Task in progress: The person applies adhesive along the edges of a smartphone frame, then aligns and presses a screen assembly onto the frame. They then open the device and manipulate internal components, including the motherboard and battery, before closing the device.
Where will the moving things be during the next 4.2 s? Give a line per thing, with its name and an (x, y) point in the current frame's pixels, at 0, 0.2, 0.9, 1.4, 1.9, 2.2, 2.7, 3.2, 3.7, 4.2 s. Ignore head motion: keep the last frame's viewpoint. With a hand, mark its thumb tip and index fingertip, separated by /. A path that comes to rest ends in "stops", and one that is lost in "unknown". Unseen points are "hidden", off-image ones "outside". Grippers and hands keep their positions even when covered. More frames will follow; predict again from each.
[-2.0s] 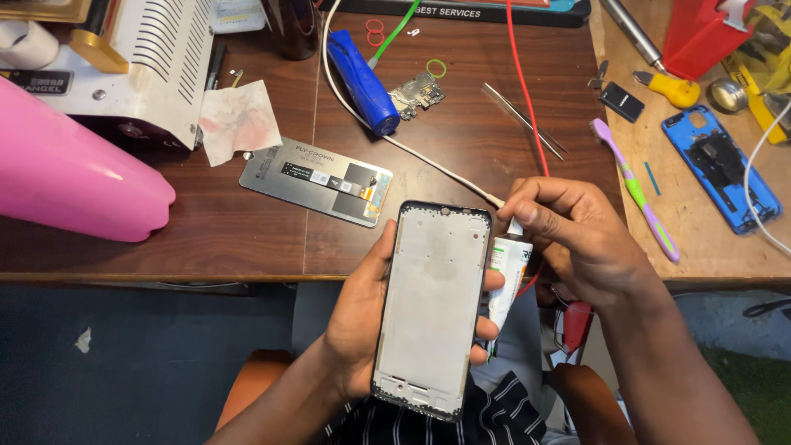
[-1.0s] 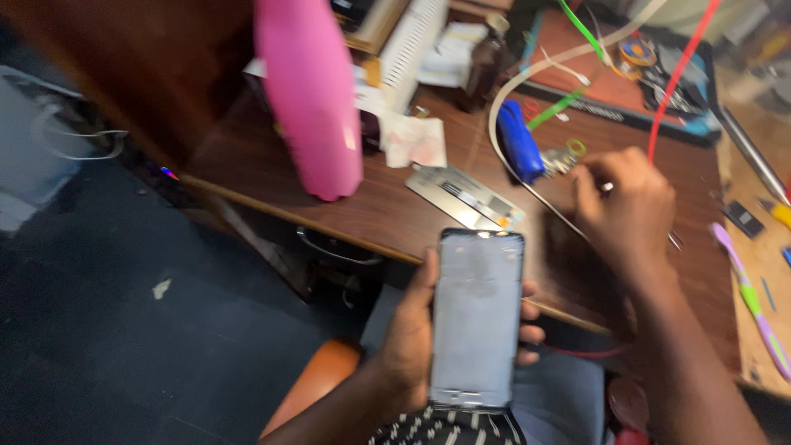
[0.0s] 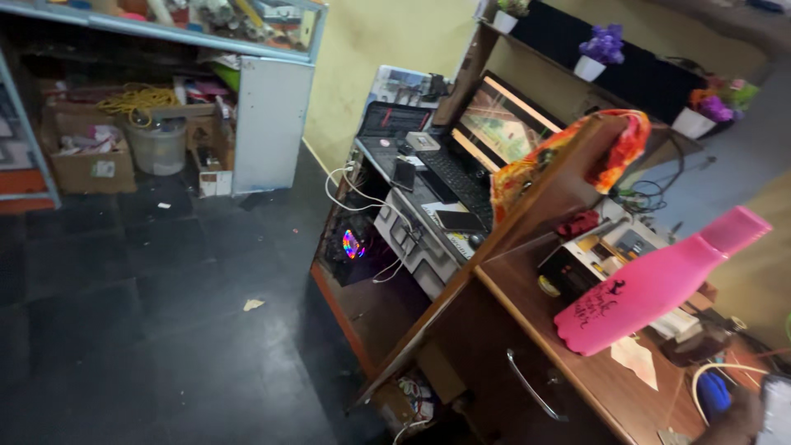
smartphone frame with battery: outside (777, 429) outside outside outside outside outside outside outside outside
phone screen assembly: (674, 438) (674, 438) (674, 438) outside hidden hidden hidden outside outside outside
right hand: (757, 379)/(758, 384) (754, 381)/(754, 386) (747, 387)/(742, 393) (747, 394)/(752, 403) (732, 410)/(756, 426) (720, 418)/(755, 437) outside outside outside outside

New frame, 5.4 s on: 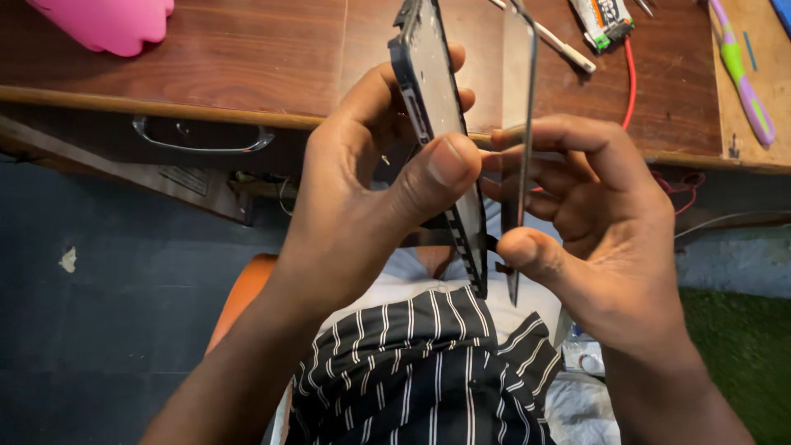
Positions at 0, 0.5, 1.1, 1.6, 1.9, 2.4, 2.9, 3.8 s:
smartphone frame with battery: (440, 136) (457, 153) (462, 155) (467, 161) (462, 162) (459, 163) (452, 162) (466, 170)
phone screen assembly: (519, 148) (511, 159) (503, 159) (495, 158) (487, 160) (482, 155) (474, 151) (487, 165)
left hand: (452, 168)/(454, 59) (474, 170)/(466, 86) (477, 168)/(476, 90) (477, 168)/(478, 97) (476, 171)/(476, 105) (475, 165)/(478, 115) (475, 177)/(471, 116) (503, 180)/(474, 124)
right hand: (510, 241)/(528, 126) (503, 245)/(523, 128) (496, 254)/(518, 135) (488, 254)/(513, 134) (479, 255)/(506, 136) (478, 257)/(500, 137) (456, 260)/(490, 140) (460, 240)/(544, 144)

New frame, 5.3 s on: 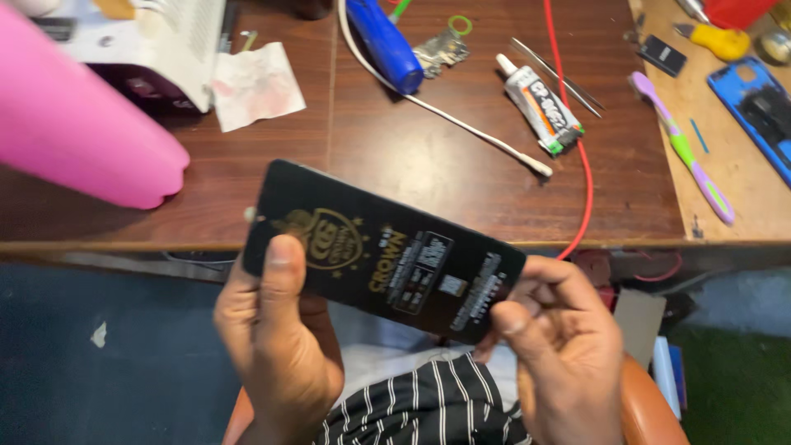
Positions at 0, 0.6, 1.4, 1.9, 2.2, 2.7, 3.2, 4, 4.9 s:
smartphone frame with battery: (381, 257) (372, 251) (419, 212) (435, 201) (428, 202) (444, 209) (453, 212) (457, 206) (437, 174)
left hand: (282, 245)/(299, 217) (273, 257)/(299, 263) (319, 195)/(433, 163) (342, 172)/(448, 138) (349, 173)/(444, 155) (368, 172)/(464, 168) (383, 173)/(475, 169) (384, 167)/(481, 164) (350, 147)/(459, 127)
right hand: (509, 311)/(514, 266) (486, 288)/(490, 264) (481, 290)/(466, 311) (473, 297)/(492, 294) (498, 316)/(521, 244) (499, 312)/(512, 267) (510, 295)/(510, 287) (508, 289)/(511, 283) (547, 306)/(506, 288)

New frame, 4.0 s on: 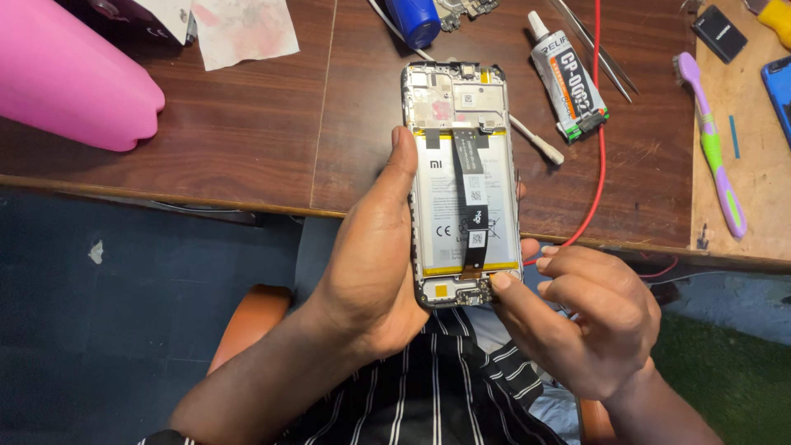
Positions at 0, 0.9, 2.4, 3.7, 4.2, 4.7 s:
smartphone frame with battery: (461, 185) (445, 153) (460, 169) (417, 209) (400, 219) (404, 217)
phone motherboard: (465, 10) (465, 10) (465, 10) (465, 10) (456, 13) (505, 27)
left hand: (388, 135)/(495, 143) (352, 113)/(478, 100) (485, 213)/(468, 146) (435, 227)/(429, 165) (412, 236)/(412, 175) (415, 229)/(416, 174)
right hand: (499, 274)/(503, 273) (535, 297)/(497, 270) (533, 272)/(510, 251) (523, 172)/(527, 138) (500, 37)/outside (505, 42)/(508, 17)

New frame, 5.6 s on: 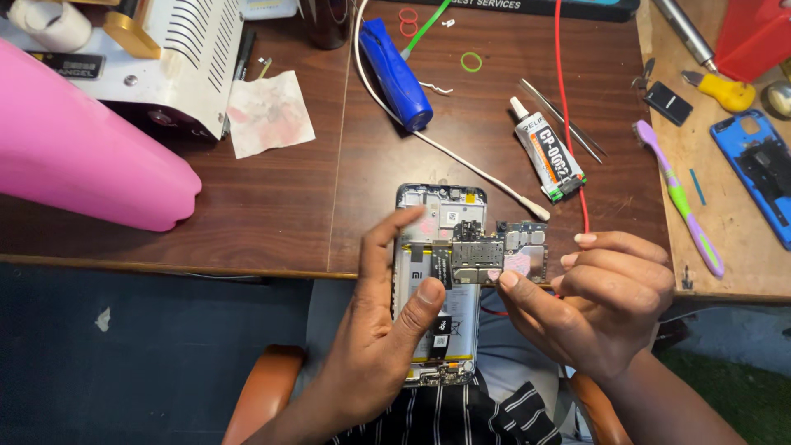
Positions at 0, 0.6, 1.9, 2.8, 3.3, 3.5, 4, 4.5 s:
smartphone frame with battery: (439, 287) (434, 288) (457, 329) (459, 326) (467, 331) (468, 334) (472, 326) (478, 323)
phone motherboard: (499, 252) (476, 260) (551, 256) (548, 252) (488, 266) (489, 270) (488, 268) (477, 265)
left hand: (438, 285)/(420, 218) (448, 288)/(469, 279) (462, 332)/(438, 229) (479, 349)/(420, 217) (474, 346)/(414, 225) (469, 345)/(425, 235) (477, 355)/(434, 236) (467, 311)/(473, 260)
right hand: (497, 273)/(502, 283) (507, 271)/(573, 257) (606, 216)/(564, 207) (570, 209)/(549, 195) (466, 247)/(464, 227) (464, 253)/(464, 235) (464, 248)/(462, 234) (478, 253)/(468, 221)

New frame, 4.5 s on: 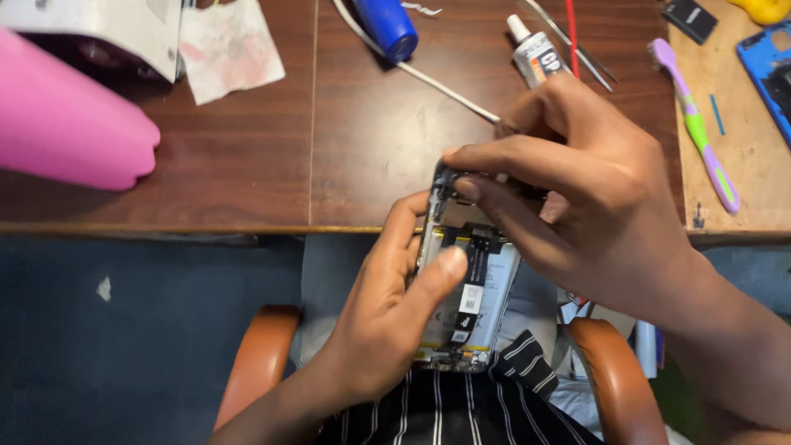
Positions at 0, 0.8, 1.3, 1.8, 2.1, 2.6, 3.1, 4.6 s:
smartphone frame with battery: (472, 269) (497, 269) (505, 277) (507, 282) (504, 278) (502, 275) (506, 269) (502, 268)
phone motherboard: (470, 204) (513, 214) (525, 224) (530, 230) (520, 231) (516, 227) (519, 217) (514, 220)
left hand: (459, 256)/(466, 202) (462, 219)/(494, 222) (478, 222)/(487, 253) (483, 230)/(492, 256) (497, 241)/(498, 250) (490, 239)/(496, 234) (503, 271)/(511, 226) (493, 267)/(497, 230)
right hand: (470, 191)/(459, 154) (552, 215)/(554, 163) (554, 236)/(563, 193) (553, 243)/(568, 207) (543, 240)/(556, 199) (534, 264)/(564, 190) (506, 270)/(566, 169) (513, 242)/(554, 187)

